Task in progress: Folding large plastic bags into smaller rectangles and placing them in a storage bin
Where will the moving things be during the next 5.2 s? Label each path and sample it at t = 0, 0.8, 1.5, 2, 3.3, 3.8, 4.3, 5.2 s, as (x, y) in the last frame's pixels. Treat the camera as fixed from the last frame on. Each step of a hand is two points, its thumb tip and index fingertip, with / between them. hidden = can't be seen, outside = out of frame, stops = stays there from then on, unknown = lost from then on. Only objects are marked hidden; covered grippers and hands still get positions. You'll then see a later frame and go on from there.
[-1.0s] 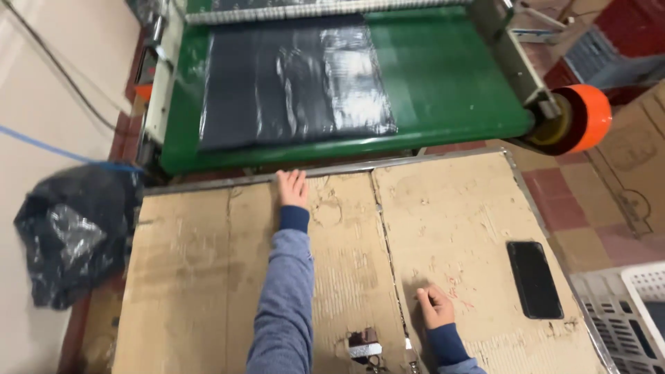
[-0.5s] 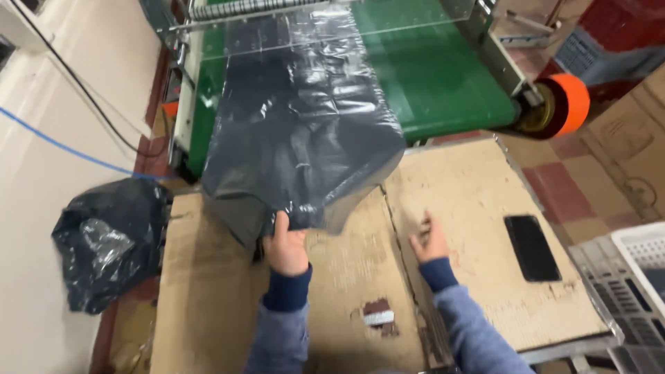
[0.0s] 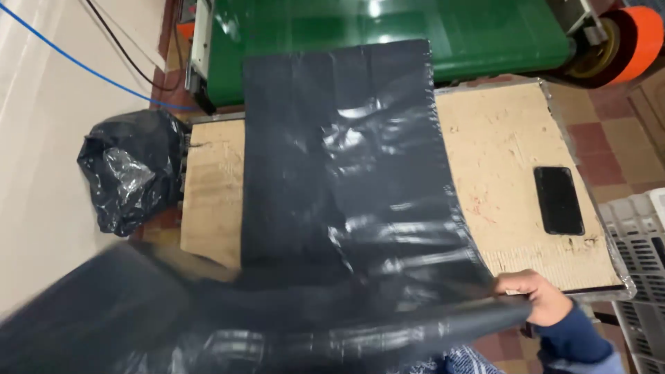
large black plastic bag: (338, 234) (332, 179) (318, 188) (320, 197) (302, 194) (315, 208) (346, 233) (373, 272)
right hand: (491, 302)/(493, 305) (448, 243)/(454, 243) (385, 110)/(402, 110) (393, 134)/(396, 122) (401, 164)/(408, 166) (322, 264)/(323, 226) (333, 240)/(346, 205) (362, 319)/(357, 316)

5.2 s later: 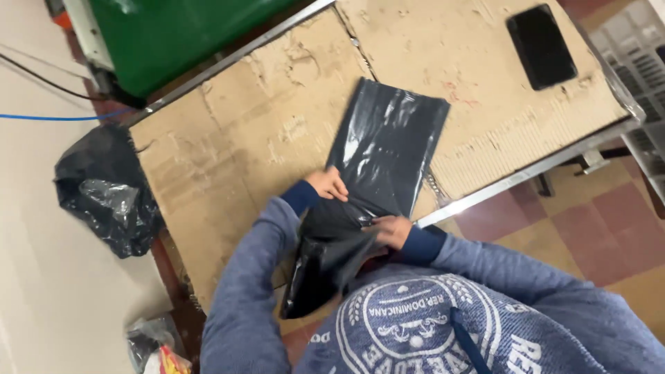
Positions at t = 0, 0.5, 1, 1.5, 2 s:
large black plastic bag: (369, 192) (380, 161) (487, 164) outside outside
left hand: (335, 172)/(349, 189) (332, 163)/(318, 164) (477, 185)/(480, 175) outside outside
right hand: (374, 238)/(369, 236) (403, 180)/(402, 188) (475, 167)/(484, 149) outside outside

